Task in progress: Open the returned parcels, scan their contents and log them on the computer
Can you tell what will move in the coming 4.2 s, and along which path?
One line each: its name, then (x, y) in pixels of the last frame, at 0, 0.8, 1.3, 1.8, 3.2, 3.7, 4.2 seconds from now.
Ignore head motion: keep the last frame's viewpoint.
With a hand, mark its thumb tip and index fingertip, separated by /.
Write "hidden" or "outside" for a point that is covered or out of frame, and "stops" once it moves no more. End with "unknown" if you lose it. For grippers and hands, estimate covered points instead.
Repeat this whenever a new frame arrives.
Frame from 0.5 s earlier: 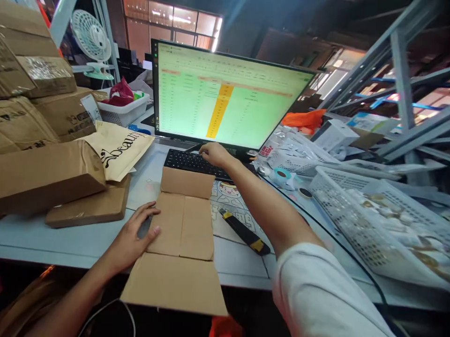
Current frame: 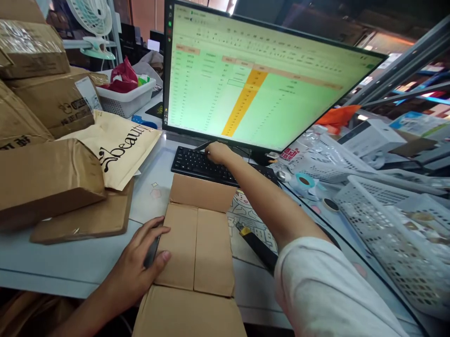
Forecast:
shallow brown cardboard box with flaps: (195, 251) (195, 252) (196, 250) (196, 250) hidden (203, 274) (195, 254)
right hand: (211, 155)/(205, 156) (209, 154)/(206, 158) (208, 155)/(206, 156) (208, 156)/(209, 159) outside outside (191, 261)/(190, 265)

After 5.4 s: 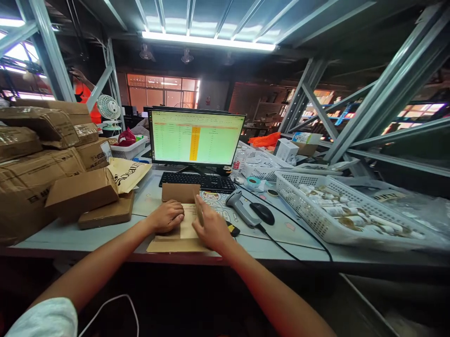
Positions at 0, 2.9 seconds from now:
left hand: (183, 215)/(180, 221) (146, 215)/(138, 205)
right hand: (196, 219)/(196, 196) (234, 270)/(218, 229)

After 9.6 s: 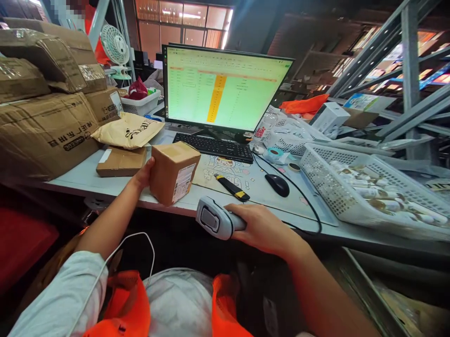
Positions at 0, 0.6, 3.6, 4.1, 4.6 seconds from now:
gray barcode scanner: (219, 219) (225, 200) hidden hidden hidden
black and yellow utility knife: (232, 188) (232, 188) hidden (216, 177) (217, 178)
left hand: (153, 157)/(167, 160) (147, 171)/(152, 153) (133, 174)/(138, 154) unknown
right hand: (229, 230)/(220, 216) (231, 209)/(230, 199) unknown

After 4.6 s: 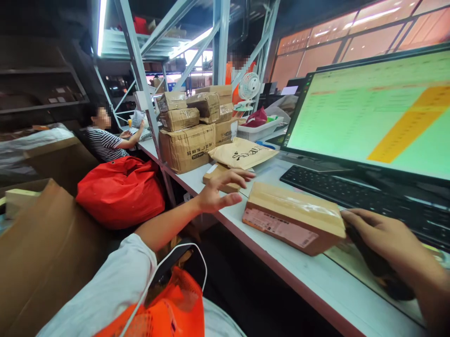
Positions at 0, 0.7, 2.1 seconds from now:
left hand: (237, 203)/(243, 191) (260, 227)/(255, 183) (258, 225)/(256, 184)
right hand: (344, 212)/(340, 220) (334, 219)/(342, 224) (336, 228)/(350, 226)

